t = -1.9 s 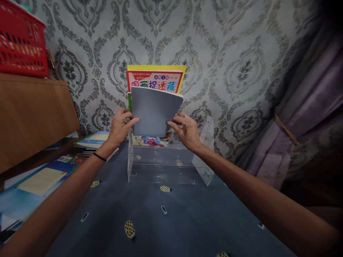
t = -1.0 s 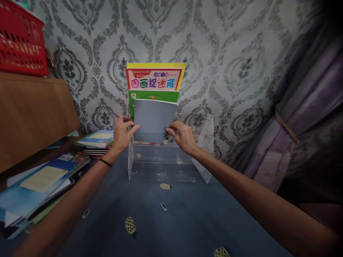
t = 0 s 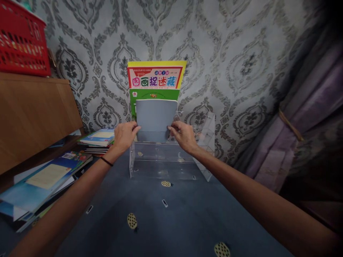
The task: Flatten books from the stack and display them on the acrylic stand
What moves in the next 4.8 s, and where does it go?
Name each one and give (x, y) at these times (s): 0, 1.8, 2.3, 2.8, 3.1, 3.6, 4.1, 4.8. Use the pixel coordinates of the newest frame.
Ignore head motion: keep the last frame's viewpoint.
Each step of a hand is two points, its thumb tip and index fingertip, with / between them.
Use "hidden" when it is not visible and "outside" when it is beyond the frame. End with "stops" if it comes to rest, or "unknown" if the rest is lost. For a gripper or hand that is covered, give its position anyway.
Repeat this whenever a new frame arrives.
blue picture book with a red carp: (48, 177) (48, 177) (48, 177) (48, 177) (48, 177) (50, 175) (27, 193) (89, 242)
left hand: (139, 126)/(136, 132) (131, 120)/(135, 103) unknown
right hand: (169, 128)/(170, 132) (173, 130)/(170, 131) (145, 184)/(141, 187) unknown

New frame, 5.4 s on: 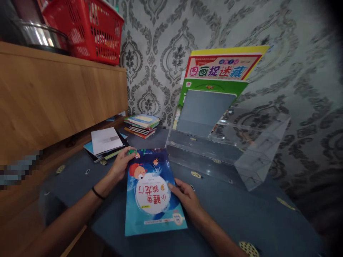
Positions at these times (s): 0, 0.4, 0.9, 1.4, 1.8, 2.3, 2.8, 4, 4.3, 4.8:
blue picture book with a red carp: (152, 187) (152, 195) (168, 206) (180, 218) (194, 240) (192, 229) outside outside outside outside
left hand: (139, 153)/(136, 150) (133, 165)/(126, 164) (142, 196)/(134, 183) (144, 220)/(141, 197) (154, 251)/(151, 214) outside/(163, 230) (157, 237)/(156, 233) (153, 252)/(156, 246) (153, 252)/(157, 249) (153, 241)/(155, 245)
right hand: (167, 185)/(164, 188) (178, 197)/(179, 195) (189, 193)/(188, 181) (188, 187)/(187, 176) (195, 190)/(192, 183) (192, 186)/(188, 181) (175, 224)/(169, 218) outside/(161, 244) outside/(156, 252) outside/(144, 256)

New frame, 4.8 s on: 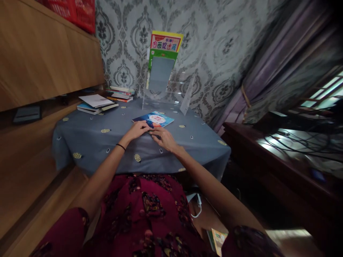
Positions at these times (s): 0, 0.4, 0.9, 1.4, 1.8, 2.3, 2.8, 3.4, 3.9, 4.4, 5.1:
blue picture book with a red carp: (154, 121) (154, 123) (149, 125) (147, 126) (148, 126) (149, 126) (149, 126) (150, 126) (151, 124) stops
left hand: (149, 128)/(150, 132) (143, 123)/(145, 124) (141, 126)/(138, 125) (151, 140)/(152, 136) (150, 135)/(149, 136) (150, 137)/(150, 136) (149, 140)/(149, 136) (151, 135)/(150, 137) (151, 134)/(150, 137) (151, 135)/(150, 136) (152, 139)/(150, 136)
right hand: (152, 137)/(147, 134) (151, 136)/(148, 134) (152, 142)/(150, 135) (153, 138)/(152, 136) stops

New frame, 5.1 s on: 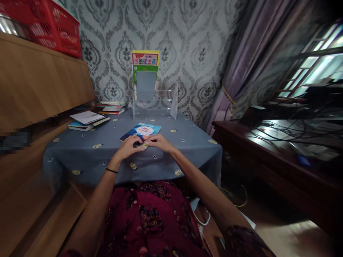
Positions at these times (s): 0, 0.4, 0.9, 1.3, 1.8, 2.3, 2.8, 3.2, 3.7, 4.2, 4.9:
left hand: (145, 148)/(143, 145) (144, 148)/(142, 145) (145, 147)/(142, 145) (143, 147)/(142, 145) (144, 148)/(142, 145) (144, 147)/(142, 145) (144, 147)/(142, 145) (144, 143)/(143, 145) (144, 141)/(141, 145) (143, 140)/(142, 144) (137, 149)/(142, 144)

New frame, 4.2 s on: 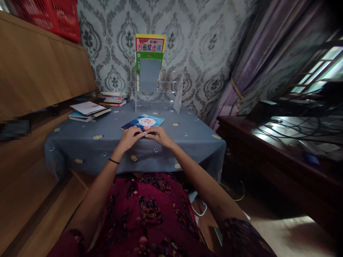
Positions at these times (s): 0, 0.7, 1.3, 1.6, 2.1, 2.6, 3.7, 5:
left hand: (144, 133)/(143, 137) (138, 141)/(143, 136) (135, 139)/(142, 136) (130, 139)/(139, 133) (125, 135)/(132, 130) (121, 131)/(127, 127) (140, 133)/(139, 131) (143, 135)/(144, 132)
right hand: (143, 135)/(143, 135) (145, 140)/(139, 137) (147, 140)/(140, 137) (146, 140)/(138, 136) (146, 140)/(137, 137) (142, 139)/(137, 135) (147, 141)/(140, 135) unknown

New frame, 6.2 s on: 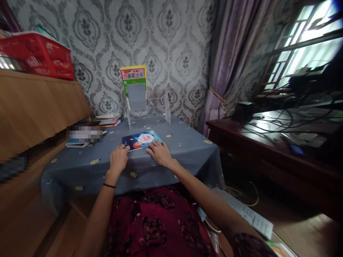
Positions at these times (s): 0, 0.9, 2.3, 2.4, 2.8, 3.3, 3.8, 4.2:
left hand: (127, 150)/(130, 149) (133, 152)/(140, 146) (139, 148)/(146, 143) (139, 148)/(146, 144) (139, 148)/(146, 143) (143, 148)/(149, 144) stops
right hand: (147, 149)/(147, 145) (146, 150)/(145, 145) (149, 147)/(152, 143) stops

